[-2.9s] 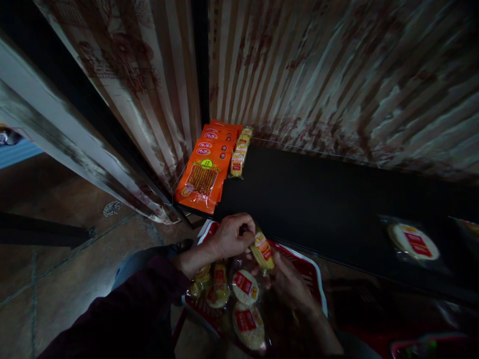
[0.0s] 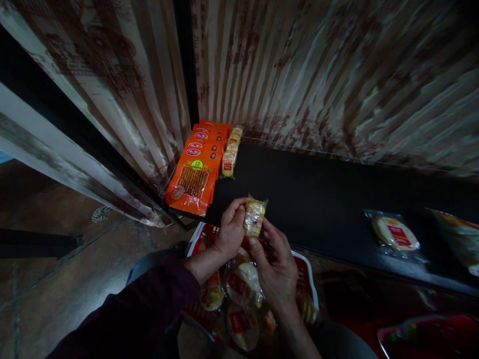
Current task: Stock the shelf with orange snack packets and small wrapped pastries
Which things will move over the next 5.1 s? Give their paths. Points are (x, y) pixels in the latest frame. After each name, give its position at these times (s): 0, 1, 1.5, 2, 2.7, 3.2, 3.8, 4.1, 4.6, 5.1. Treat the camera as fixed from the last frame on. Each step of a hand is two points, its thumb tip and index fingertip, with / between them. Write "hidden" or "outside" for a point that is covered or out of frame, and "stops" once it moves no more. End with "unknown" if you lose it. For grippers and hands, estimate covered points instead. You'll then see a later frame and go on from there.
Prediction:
small yellow wrapped pastry: (254, 216) (257, 211) (257, 206) (246, 196) (237, 187) (233, 179) (229, 173) (229, 170) stops
left hand: (245, 205)/(250, 204) (253, 204)/(260, 207) (257, 209)/(247, 206) (239, 203)/(238, 198) (234, 199)/(233, 183) (234, 193)/(231, 177) (232, 189)/(229, 174) stops
right hand: (254, 240)/(261, 220) (260, 230)/(265, 218) (254, 221)/(253, 213) (244, 209)/(253, 196) (238, 198)/(242, 183) (235, 192)/(236, 177) (234, 188)/(233, 173) (233, 184)/(233, 171) stops

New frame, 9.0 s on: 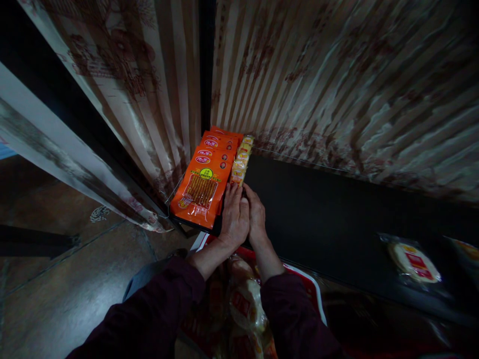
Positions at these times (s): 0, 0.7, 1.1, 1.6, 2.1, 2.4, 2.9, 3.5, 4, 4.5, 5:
left hand: (244, 199)/(243, 185) (247, 209)/(251, 198) (244, 208)/(247, 196) (245, 201)/(246, 188) (243, 199)/(245, 187) stops
right hand: (243, 199)/(240, 184) (247, 209)/(241, 197) (246, 209)/(239, 197) (244, 201)/(240, 187) (243, 200)/(241, 182) (242, 198)/(240, 182) (246, 191)/(248, 170) (246, 189)/(247, 169) (247, 186)/(245, 167) (249, 190)/(247, 172) (251, 196)/(247, 180)

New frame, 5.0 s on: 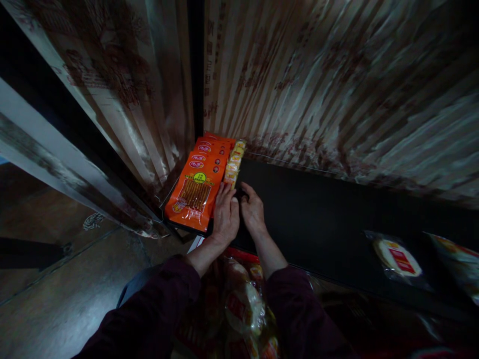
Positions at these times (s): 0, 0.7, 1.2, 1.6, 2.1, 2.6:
small yellow wrapped pastry: (230, 179) (227, 189) stops
left hand: (234, 199)/(237, 190) (237, 210)/(244, 202) (245, 232)/(254, 224) (244, 258)/(255, 255) (242, 283)/(248, 289) (239, 313)/(248, 295)
right hand: (244, 199)/(240, 184) (242, 207)/(237, 196) (247, 224)/(239, 212) (251, 253)/(241, 236) (251, 285)/(240, 270) (244, 296)/(233, 276)

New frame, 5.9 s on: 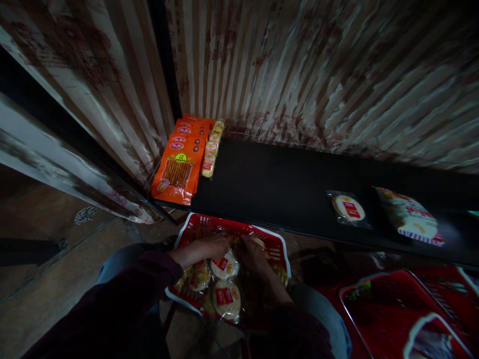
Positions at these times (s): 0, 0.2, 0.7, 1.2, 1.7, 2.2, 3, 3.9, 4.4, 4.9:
small yellow wrapped pastry: hidden (239, 241) (243, 237) (247, 240) (254, 232) (251, 222) (245, 214) (242, 207) (241, 205) (236, 209)
right hand: (239, 246)/(237, 241) (240, 243)/(237, 240) (245, 232)/(242, 229) (250, 234)/(248, 229) (259, 237)/(255, 227) (253, 237)/(259, 223) (245, 233)/(249, 218) (243, 230)/(239, 216) (246, 228)/(241, 218) (239, 232)/(231, 225)

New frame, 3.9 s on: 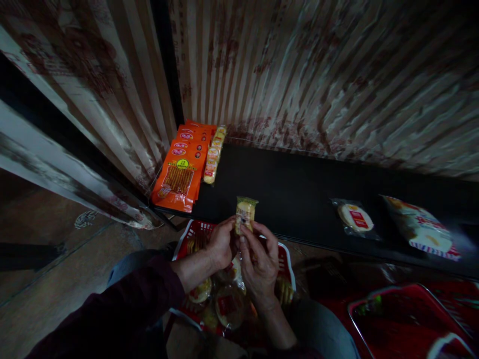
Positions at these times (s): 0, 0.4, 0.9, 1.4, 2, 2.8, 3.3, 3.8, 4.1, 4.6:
small yellow wrapped pastry: (245, 215) (244, 214) (238, 217) (252, 215) (250, 215) (230, 193) (218, 181) (211, 176) stops
left hand: (243, 218)/(245, 221) (245, 219)/(246, 219) (248, 224)/(255, 221) (248, 222)/(253, 223) (248, 222)/(245, 217) (221, 206)/(223, 199) (210, 197)/(211, 182) (209, 189)/(208, 181) (211, 188)/(210, 183) (209, 187)/(210, 176)
right hand: (246, 241)/(242, 226) (249, 239)/(244, 228) (242, 242)/(233, 235) (257, 240)/(253, 228) (244, 232)/(255, 220) (227, 206)/(234, 194) (217, 190)/(221, 183) (211, 184)/(213, 182) (213, 183)/(215, 179) (212, 183)/(217, 174)

